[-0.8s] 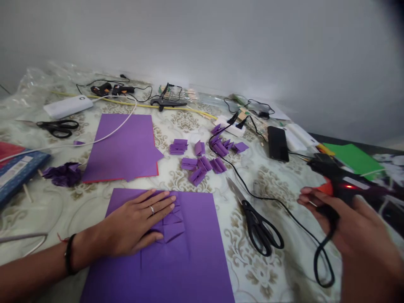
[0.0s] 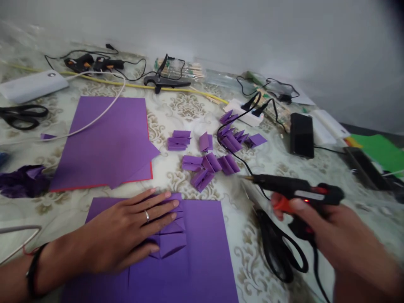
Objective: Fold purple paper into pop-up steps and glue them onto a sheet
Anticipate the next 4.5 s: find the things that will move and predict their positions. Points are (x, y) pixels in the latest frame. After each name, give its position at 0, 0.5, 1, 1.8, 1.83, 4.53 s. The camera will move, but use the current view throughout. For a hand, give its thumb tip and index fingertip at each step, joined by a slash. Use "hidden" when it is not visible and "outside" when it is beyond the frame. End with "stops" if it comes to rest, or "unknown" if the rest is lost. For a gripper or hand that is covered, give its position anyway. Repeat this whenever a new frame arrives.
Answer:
black and orange hot glue gun: (302, 194) (309, 199) (309, 199) (309, 199) (309, 199) hidden
right hand: (280, 194)/(281, 209) (313, 191)/(319, 209) (185, 209)/(180, 215) (190, 219)/(186, 220) (190, 218)/(185, 220) unknown

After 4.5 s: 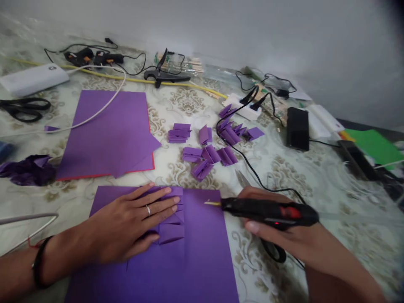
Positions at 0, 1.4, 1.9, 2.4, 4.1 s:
black and orange hot glue gun: hidden (230, 218) (229, 224) (227, 231) (203, 224)
left hand: (156, 229)/(181, 210) (159, 228)/(181, 208) (160, 230)/(180, 209) (160, 229)/(180, 209) (159, 228)/(166, 218)

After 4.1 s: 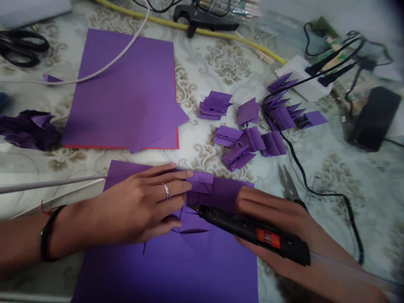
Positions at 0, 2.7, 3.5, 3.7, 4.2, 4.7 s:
black and orange hot glue gun: (256, 233) (377, 206) stops
small folded purple paper piece: (238, 157) (238, 157) (252, 175) (254, 198) (209, 209) (199, 204)
left hand: (179, 217)/(188, 208) (177, 218)/(187, 202) (177, 215)/(192, 198) (177, 215)/(193, 197) (181, 217)/(191, 198) (182, 217)/(193, 201)
right hand: (241, 226)/(247, 238) outside (265, 180)/(259, 182) (265, 201)/(262, 207) (224, 217)/(210, 220) (211, 213)/(202, 211)

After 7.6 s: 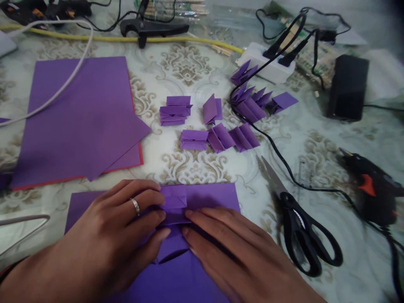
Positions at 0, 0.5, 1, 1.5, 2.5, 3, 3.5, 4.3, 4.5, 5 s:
small folded purple paper piece: (176, 221) (173, 222) (173, 222) (171, 226) (169, 225) (171, 239) (169, 235) (163, 242) (164, 239) (164, 237)
purple paper pop-up box: (161, 242) (156, 241) (156, 241) (156, 244) (156, 242) (154, 249) (153, 250) (146, 250) stops
left hand: (163, 224)/(170, 229) (161, 198)/(171, 191) (161, 193)/(167, 200) (173, 213)/(169, 210) (163, 195)/(173, 191) (164, 198)/(171, 205) (164, 197)/(168, 209) (157, 183)/(159, 195) (164, 190)/(169, 197) (158, 195)/(164, 203)
right hand: (209, 257)/(183, 235) (198, 242)/(184, 231) (197, 235)/(182, 228) (189, 234)/(178, 224) (187, 236)/(177, 226) (196, 218)/(182, 211) (185, 213)/(176, 216) (178, 228)/(172, 233) (186, 216)/(176, 215) (176, 243)/(172, 248)

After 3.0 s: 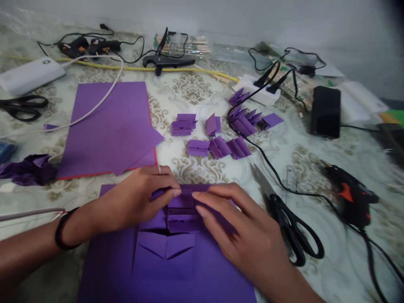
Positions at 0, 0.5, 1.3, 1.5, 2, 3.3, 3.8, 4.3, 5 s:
small folded purple paper piece: (183, 219) (180, 218) (177, 221) (178, 218) (177, 218) (178, 211) (183, 217) (180, 200) (181, 211)
left hand: (177, 190)/(182, 197) (176, 190)/(178, 201) (171, 179)/(173, 188) (177, 184)/(180, 190) (173, 187)/(177, 193) (171, 183)/(172, 189) (174, 209)/(171, 215) (169, 178)/(169, 188) (173, 201)/(172, 211)
right hand: (202, 205)/(192, 198) (193, 203)/(185, 205) (188, 212)/(183, 216) (194, 204)/(187, 202) (186, 223)/(183, 228) (191, 208)/(186, 207) (185, 247)/(183, 239) (182, 256)/(180, 264) (196, 217)/(188, 215)

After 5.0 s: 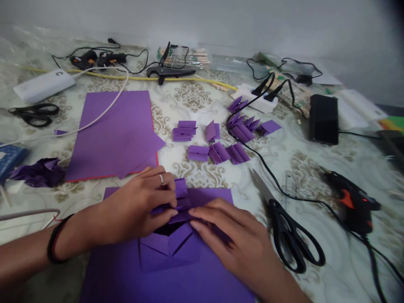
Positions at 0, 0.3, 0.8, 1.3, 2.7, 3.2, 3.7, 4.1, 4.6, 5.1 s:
left hand: (174, 204)/(172, 213) (170, 201)/(184, 199) (171, 205)/(180, 203) (174, 204)/(180, 208) (175, 212)/(170, 220) unknown
right hand: (195, 219)/(187, 217) (189, 213)/(185, 216) (187, 215)/(187, 209) (188, 207)/(183, 207) (185, 208)/(182, 210) (188, 210)/(179, 206) (188, 210)/(179, 201) (186, 217)/(182, 213) (192, 206)/(186, 196) (182, 215)/(177, 208)

